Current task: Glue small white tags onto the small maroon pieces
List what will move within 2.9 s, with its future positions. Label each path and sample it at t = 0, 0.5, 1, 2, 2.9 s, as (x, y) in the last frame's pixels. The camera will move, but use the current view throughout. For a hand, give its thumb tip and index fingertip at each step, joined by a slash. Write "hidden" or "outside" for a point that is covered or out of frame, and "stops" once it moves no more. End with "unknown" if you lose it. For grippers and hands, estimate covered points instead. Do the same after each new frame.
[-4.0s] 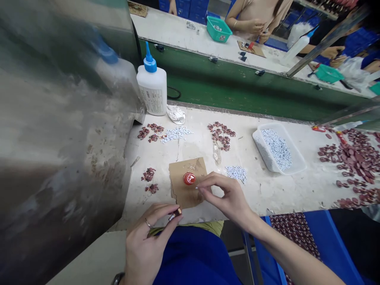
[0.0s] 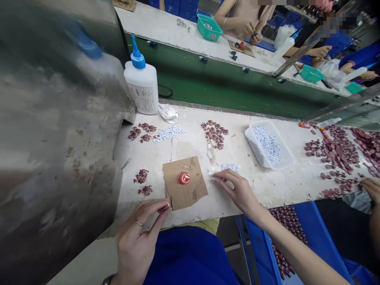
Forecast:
small white tag: hidden hidden (209, 172) (193, 178) (189, 178)
right hand: (216, 180)/(213, 178) (213, 180)/(211, 182) (213, 177)/(209, 176) (196, 178)/(193, 178) (195, 178)/(192, 180)

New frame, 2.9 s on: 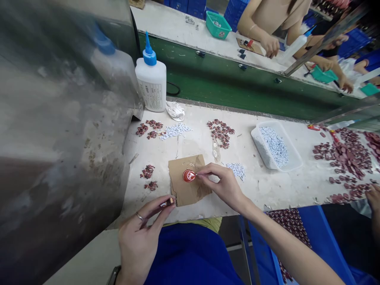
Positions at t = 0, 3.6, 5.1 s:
small maroon piece: hidden (148, 220) (181, 205)
small white tag: hidden (219, 171) (195, 197)
left hand: (169, 207)/(168, 199) (156, 219)/(144, 213) (177, 208)/(180, 201)
right hand: (200, 176)/(198, 177) (222, 171)/(220, 174) (199, 199)/(197, 199)

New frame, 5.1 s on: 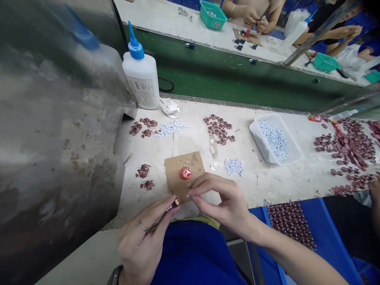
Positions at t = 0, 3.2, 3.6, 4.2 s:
small maroon piece: hidden hidden (161, 208) (165, 194)
right hand: (193, 197)/(190, 197) (226, 179)/(226, 182) (228, 180)/(228, 178) (228, 183)/(229, 183)

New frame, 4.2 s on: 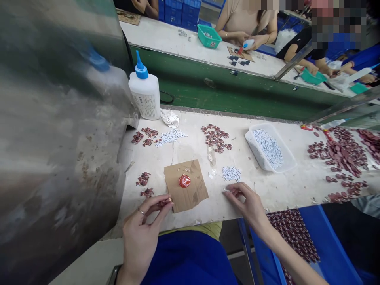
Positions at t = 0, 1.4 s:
small maroon piece: (166, 202) (167, 209)
small white tag: (224, 192) (190, 180)
left hand: (169, 205)/(165, 198) (170, 210)/(174, 198)
right hand: (227, 191)/(228, 191) (195, 181)/(190, 182)

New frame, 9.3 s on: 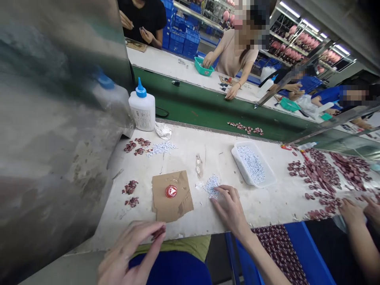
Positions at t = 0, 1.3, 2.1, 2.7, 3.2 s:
small maroon piece: (159, 232) (164, 221) (152, 220) (158, 219) (162, 221)
small white tag: hidden (201, 198) (176, 190) (174, 201) (165, 216)
left hand: (160, 232)/(163, 226) (164, 223)/(165, 217) (152, 223)/(155, 213) (158, 221)/(159, 215) (159, 224)/(161, 218)
right hand: (215, 195)/(213, 186) (204, 200)/(202, 203) (180, 192)/(176, 194) (179, 203)/(174, 203) (171, 224)/(165, 222)

